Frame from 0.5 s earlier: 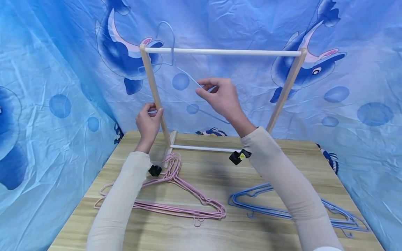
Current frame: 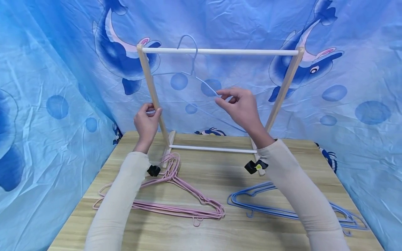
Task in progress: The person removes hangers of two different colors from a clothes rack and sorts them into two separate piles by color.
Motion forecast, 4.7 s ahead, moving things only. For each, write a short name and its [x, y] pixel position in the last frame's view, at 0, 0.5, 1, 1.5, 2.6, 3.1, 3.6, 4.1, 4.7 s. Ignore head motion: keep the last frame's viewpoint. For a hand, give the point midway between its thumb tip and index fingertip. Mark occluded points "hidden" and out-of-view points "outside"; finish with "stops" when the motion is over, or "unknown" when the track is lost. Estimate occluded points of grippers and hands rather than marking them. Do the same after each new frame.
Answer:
light blue wire hanger: [196, 96] [215, 108] [236, 123] [253, 141] [283, 180] [290, 187] [291, 190] [288, 194] hidden
right hand: [213, 96] [236, 106] [257, 119] [277, 138] [307, 175] [314, 183] [313, 187] [307, 188] unknown

